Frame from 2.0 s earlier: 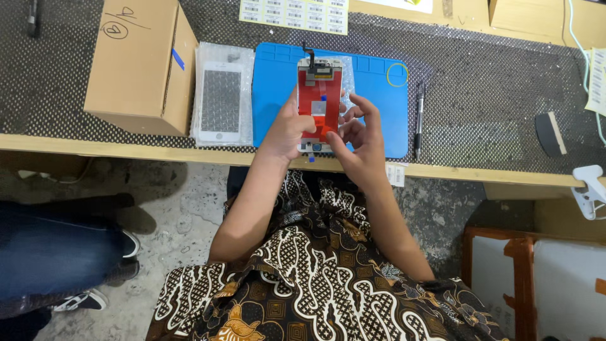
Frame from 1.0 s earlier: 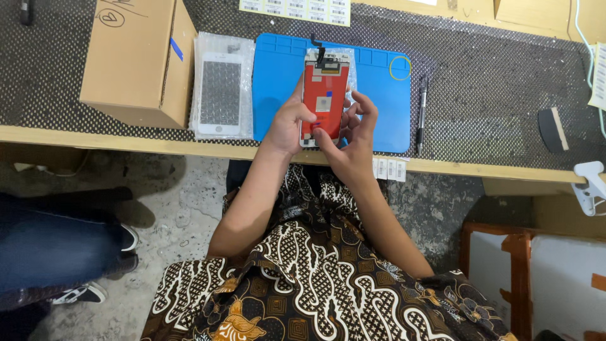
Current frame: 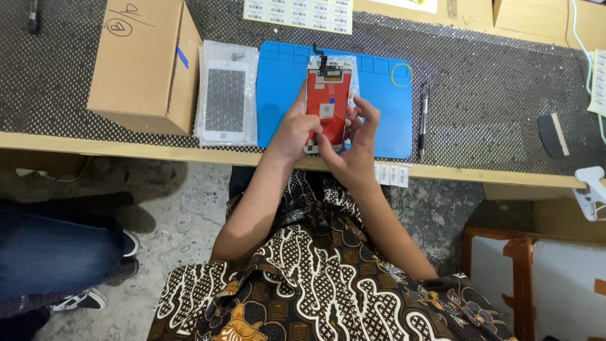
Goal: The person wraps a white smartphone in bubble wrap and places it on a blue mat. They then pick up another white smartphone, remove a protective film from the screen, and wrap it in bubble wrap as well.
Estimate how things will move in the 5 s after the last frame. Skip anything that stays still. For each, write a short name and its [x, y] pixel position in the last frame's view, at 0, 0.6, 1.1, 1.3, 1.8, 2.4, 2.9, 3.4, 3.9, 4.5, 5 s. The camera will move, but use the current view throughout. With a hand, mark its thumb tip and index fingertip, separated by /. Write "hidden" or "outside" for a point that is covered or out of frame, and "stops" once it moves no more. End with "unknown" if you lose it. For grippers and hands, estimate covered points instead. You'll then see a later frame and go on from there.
white phone screen with red backing: [327, 106] [325, 105] [325, 108] [324, 111] [316, 105] [333, 104] [335, 105] [335, 104] [331, 105] [332, 106] [369, 100]
left hand: [322, 131]/[327, 76] [321, 113]/[325, 72] [320, 115]/[326, 79] [319, 110]/[328, 82] [310, 122]/[317, 78] [317, 130]/[337, 85] [313, 139]/[342, 91] [313, 138]/[344, 88] [309, 137]/[337, 86] [324, 103]/[337, 75] [346, 117]/[346, 82]
right hand: [320, 133]/[357, 97] [325, 134]/[331, 117] [319, 135]/[327, 134] [319, 139]/[327, 139] [317, 151]/[323, 151] [328, 130]/[335, 131] [328, 125]/[335, 125] [327, 121]/[334, 122] [322, 122]/[339, 115] [322, 141]/[338, 107] [364, 136]/[369, 109]

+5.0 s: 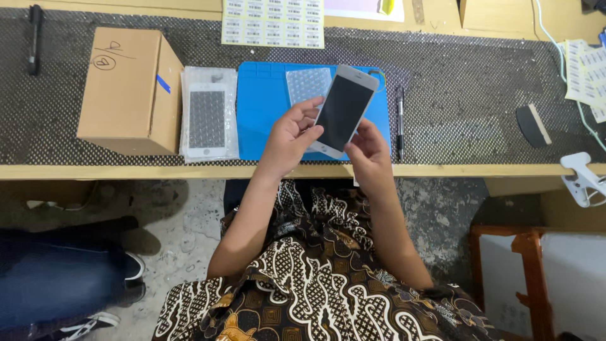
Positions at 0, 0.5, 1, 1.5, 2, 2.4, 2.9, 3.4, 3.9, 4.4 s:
white phone screen with red backing: [344, 111] [351, 120] [377, 129] [386, 131] [409, 120] [400, 116] [394, 115] [372, 117] [382, 121] [346, 114]
clear bubble wrap sleeve: [311, 98] [311, 98] [312, 106] [305, 133] [303, 138] [319, 145] [313, 141] [315, 135] [323, 135] [307, 127]
left hand: [323, 128]/[320, 96] [332, 136]/[331, 106] [338, 118]/[305, 87] [314, 163]/[330, 117] [321, 159]/[317, 103] [331, 171]/[346, 115] [331, 163]/[337, 108] [337, 155]/[331, 99] [347, 155]/[339, 99] [344, 138]/[313, 90]
right hand: [343, 144]/[344, 119] [376, 110]/[371, 99] [404, 124]/[409, 111] [416, 128]/[423, 117] [441, 123]/[450, 113] [434, 115]/[442, 104] [426, 115]/[439, 105] [401, 117]/[415, 98] [411, 119]/[430, 102] [373, 113]/[381, 101]

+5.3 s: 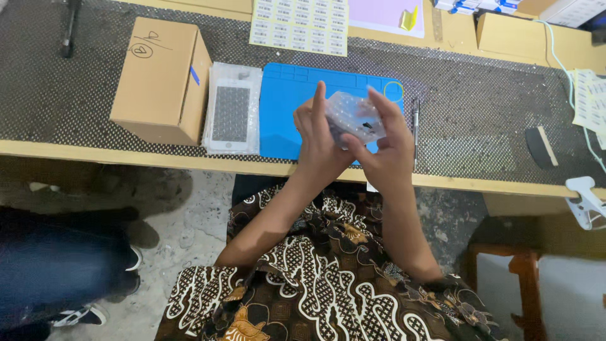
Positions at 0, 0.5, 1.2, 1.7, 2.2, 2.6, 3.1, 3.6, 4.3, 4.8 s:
white phone screen with red backing: [348, 120] [369, 135] [449, 128] [449, 128] [441, 131] [432, 132] [432, 131] [432, 136] stops
clear bubble wrap sleeve: [347, 117] [376, 125] [450, 120] [450, 122] [441, 125] [433, 125] [432, 124] [432, 129] stops
white phone screen: [231, 114] [231, 114] [231, 114] [231, 114] [231, 114] [231, 114] [231, 114] [231, 114] [231, 128] [288, 165]
clear bubble wrap sleeve: [233, 108] [233, 108] [233, 108] [233, 108] [233, 108] [233, 108] [233, 108] [233, 108] [232, 120] [292, 163]
left hand: [367, 129]/[318, 84] [350, 148]/[354, 141] [404, 162]/[412, 147] [409, 179]/[413, 152] [406, 174]/[409, 154] [404, 171]/[407, 151] [400, 170]/[401, 158] [318, 193]/[320, 179] [254, 166]/[246, 149] [267, 172]/[263, 171]
right hand: [344, 136]/[376, 91] [388, 115]/[395, 97] [453, 148]/[466, 128] [455, 148]/[470, 127] [440, 146]/[454, 131] [436, 148]/[451, 132] [417, 143]/[434, 129] [319, 170]/[315, 152] [272, 143]/[276, 118] [325, 146]/[335, 132]

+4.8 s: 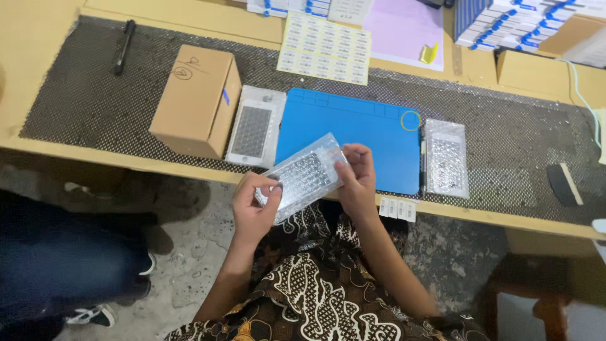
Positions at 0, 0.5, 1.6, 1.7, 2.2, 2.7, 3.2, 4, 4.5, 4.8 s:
white phone screen: [301, 178] [350, 156] [443, 150] [442, 150] [438, 152] [420, 150] [380, 130] [372, 138] stops
clear bubble wrap sleeve: [305, 176] [356, 154] [345, 131] [340, 124] [321, 129] [311, 130] stops
left hand: [280, 184]/[277, 182] [335, 178]/[342, 132] [331, 161]/[313, 147] [331, 156]/[309, 148] [301, 168]/[310, 151] [327, 168]/[321, 153] [362, 172]/[366, 170] [357, 174]/[358, 179] stops
right hand: [339, 162]/[348, 150] [404, 164]/[404, 160] [474, 166]/[465, 161] [474, 167]/[467, 161] [471, 168]/[463, 159] [463, 148]/[457, 158] [426, 94]/[403, 78] [403, 107]/[400, 104] stops

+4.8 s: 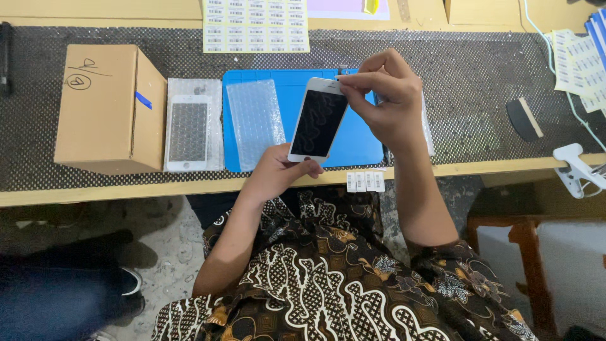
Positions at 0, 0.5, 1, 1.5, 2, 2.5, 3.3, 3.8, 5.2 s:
left hand: [316, 163]/[319, 169] [316, 163]/[320, 169] [315, 164]/[320, 168] [317, 166]/[321, 162] [316, 166]/[320, 162] [316, 165]/[320, 162] [316, 166]/[319, 164] [317, 166]/[320, 164] [306, 160]/[317, 156]
right hand: [343, 83]/[341, 81] [344, 83]/[342, 80] [338, 85]/[336, 81] [340, 86]/[337, 76] [340, 86]/[335, 76] [337, 86]/[334, 82] [338, 84]/[333, 77] [334, 83]/[329, 79] [336, 83]/[329, 89]

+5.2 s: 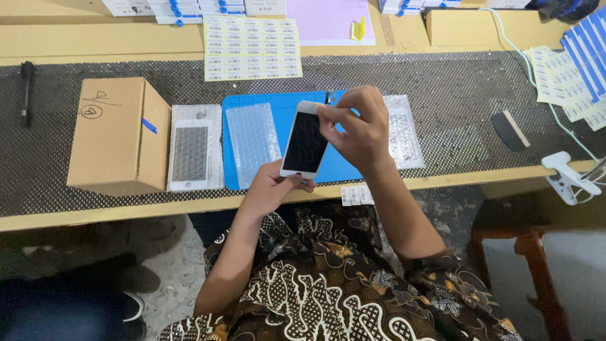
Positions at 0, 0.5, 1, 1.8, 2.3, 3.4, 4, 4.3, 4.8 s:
white phone screen: [307, 142] [307, 144] [307, 138] [320, 141] [318, 146] [314, 154] stops
clear protective film: [308, 142] [310, 140] [311, 138] [322, 164] [322, 179] [318, 195] stops
left hand: [302, 176]/[312, 173] [300, 178]/[309, 175] [303, 180]/[299, 175] [278, 171]/[277, 158] [272, 175]/[273, 160] [261, 180]/[262, 165] [259, 180]/[259, 164] [260, 184]/[260, 167] [260, 177]/[260, 163]
right hand: [325, 105]/[318, 110] [327, 110]/[323, 118] [333, 125]/[334, 129] [365, 169]/[364, 168] [368, 180]/[368, 178] [364, 192]/[367, 190] stops

